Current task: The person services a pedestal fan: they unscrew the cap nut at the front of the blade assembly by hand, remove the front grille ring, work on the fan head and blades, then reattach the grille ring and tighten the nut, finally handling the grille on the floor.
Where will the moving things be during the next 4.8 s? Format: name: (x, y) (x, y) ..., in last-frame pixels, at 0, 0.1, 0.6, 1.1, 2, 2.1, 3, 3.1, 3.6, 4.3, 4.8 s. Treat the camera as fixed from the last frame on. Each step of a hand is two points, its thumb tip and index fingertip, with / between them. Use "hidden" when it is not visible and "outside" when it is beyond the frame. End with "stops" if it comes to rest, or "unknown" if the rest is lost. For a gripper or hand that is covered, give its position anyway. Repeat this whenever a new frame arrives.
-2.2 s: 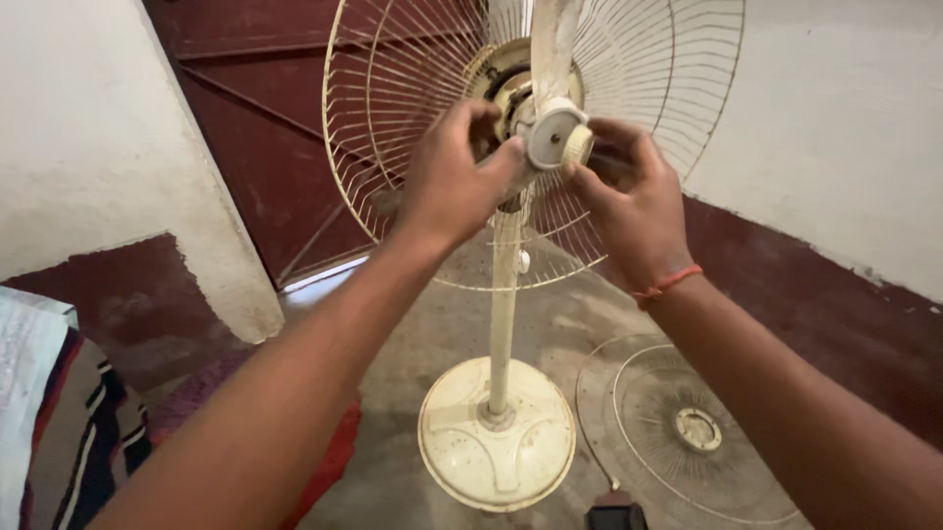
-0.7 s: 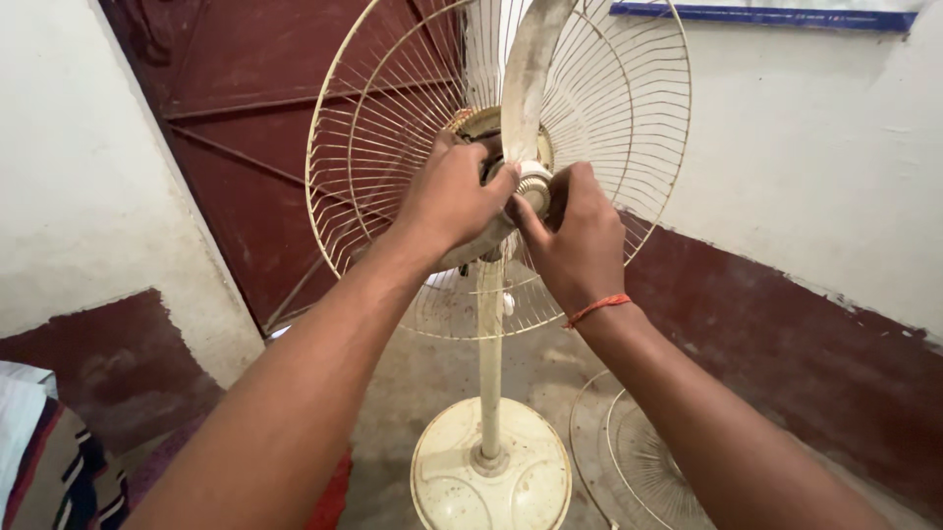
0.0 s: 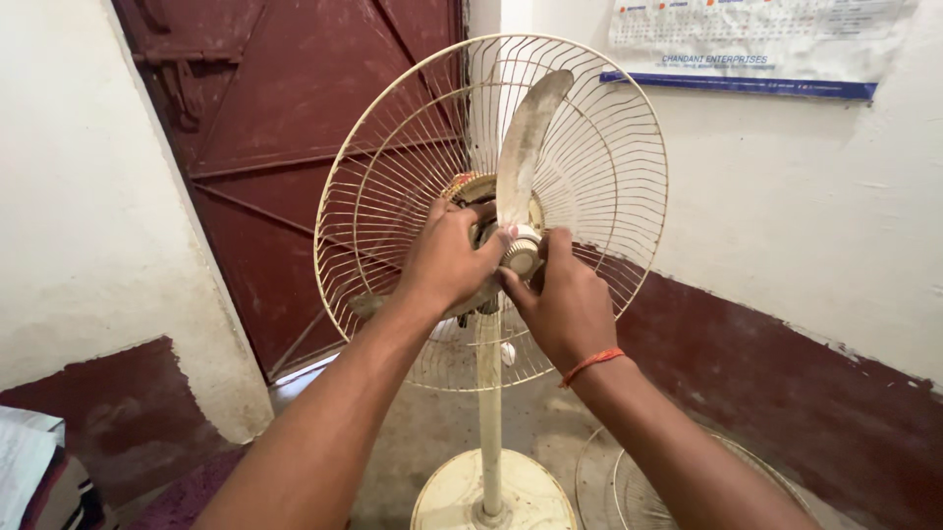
right hand: (503, 276)/(543, 256) (503, 274)/(543, 254) (509, 262)/(545, 268) (511, 264)/(548, 288) (517, 253)/(554, 246) (516, 251)/(552, 245) (550, 237)/(537, 286) (550, 240)/(540, 282) (528, 245)/(545, 237) (528, 259)/(554, 244) (528, 260)/(539, 232)

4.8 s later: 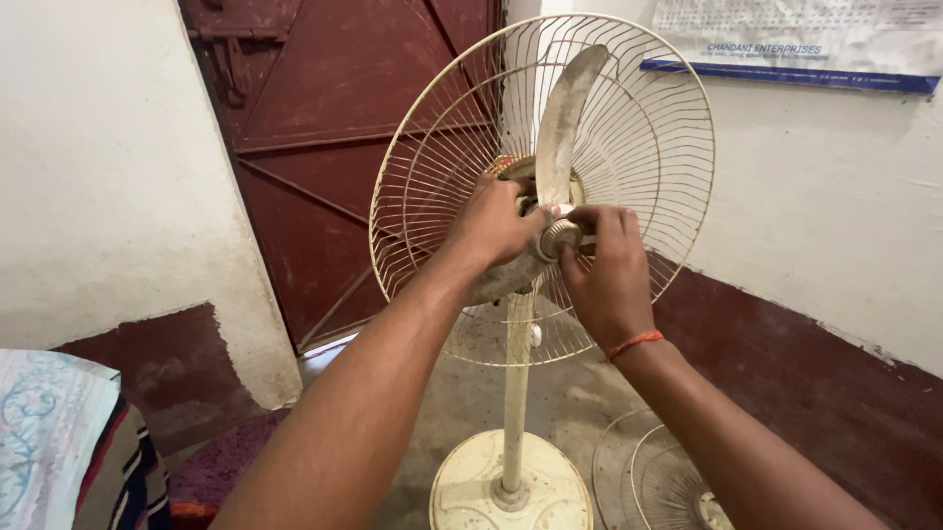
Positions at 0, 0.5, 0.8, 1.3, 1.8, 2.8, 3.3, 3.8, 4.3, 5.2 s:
right hand: (564, 243)/(577, 215) (561, 252)/(567, 220) (560, 247)/(589, 229) (563, 246)/(583, 219) (562, 249)/(578, 211) (562, 247)/(576, 216) (563, 246)/(572, 220) (564, 245)/(576, 220) (576, 248)/(587, 223) (585, 242)/(595, 228)

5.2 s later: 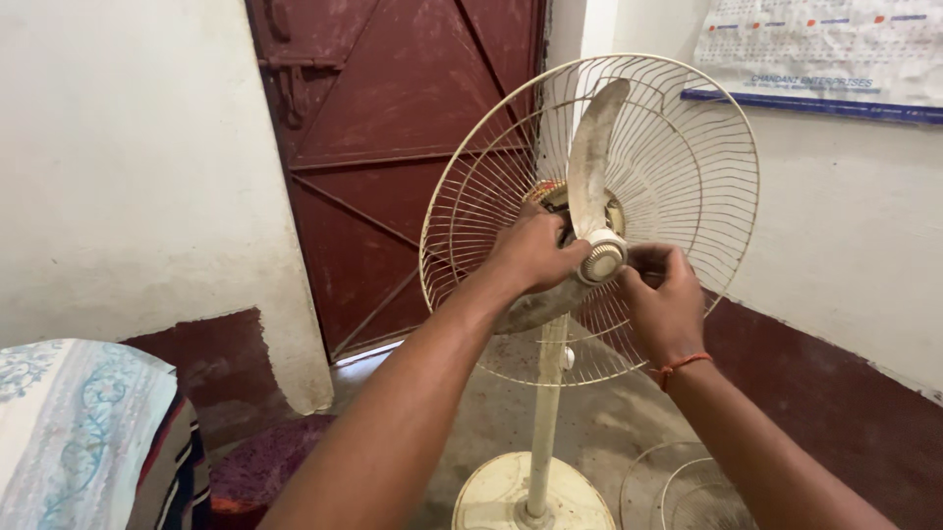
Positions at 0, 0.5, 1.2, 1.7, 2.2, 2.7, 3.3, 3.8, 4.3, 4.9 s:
right hand: (620, 267)/(631, 254) (620, 271)/(628, 258) (607, 272)/(624, 258) (605, 272)/(623, 257) (586, 269)/(623, 252) (580, 268)/(625, 251) (582, 273)/(622, 254) (579, 276)/(623, 254) (584, 278)/(607, 247) (581, 272)/(610, 248)

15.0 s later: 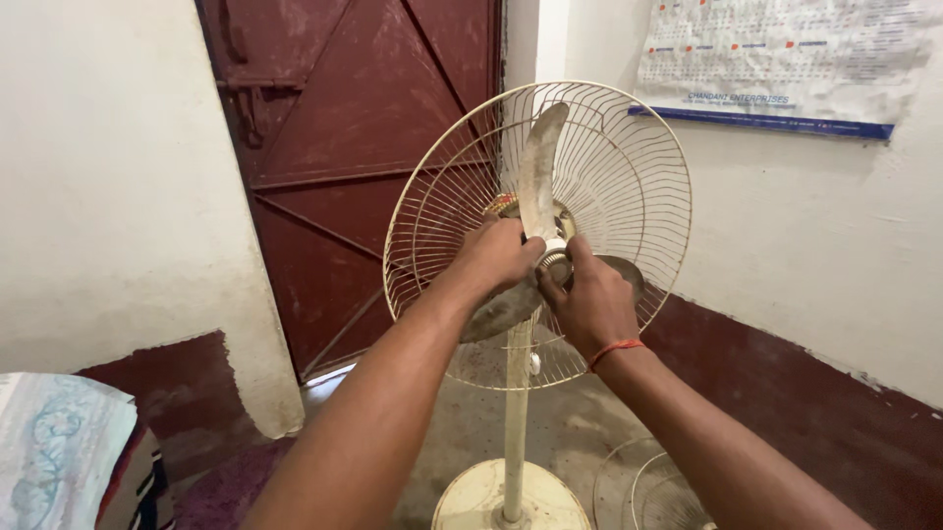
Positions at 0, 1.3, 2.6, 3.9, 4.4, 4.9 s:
left hand: (542, 240)/(531, 238) (542, 238)/(529, 237) (556, 201)/(540, 189) (466, 198)/(559, 201) (470, 242)/(563, 215) (480, 254)/(562, 221)
right hand: (539, 272)/(567, 258) (542, 280)/(561, 249) (569, 354)/(569, 343) (668, 218)/(624, 216) (785, 257)/(652, 217) (798, 272)/(657, 225)

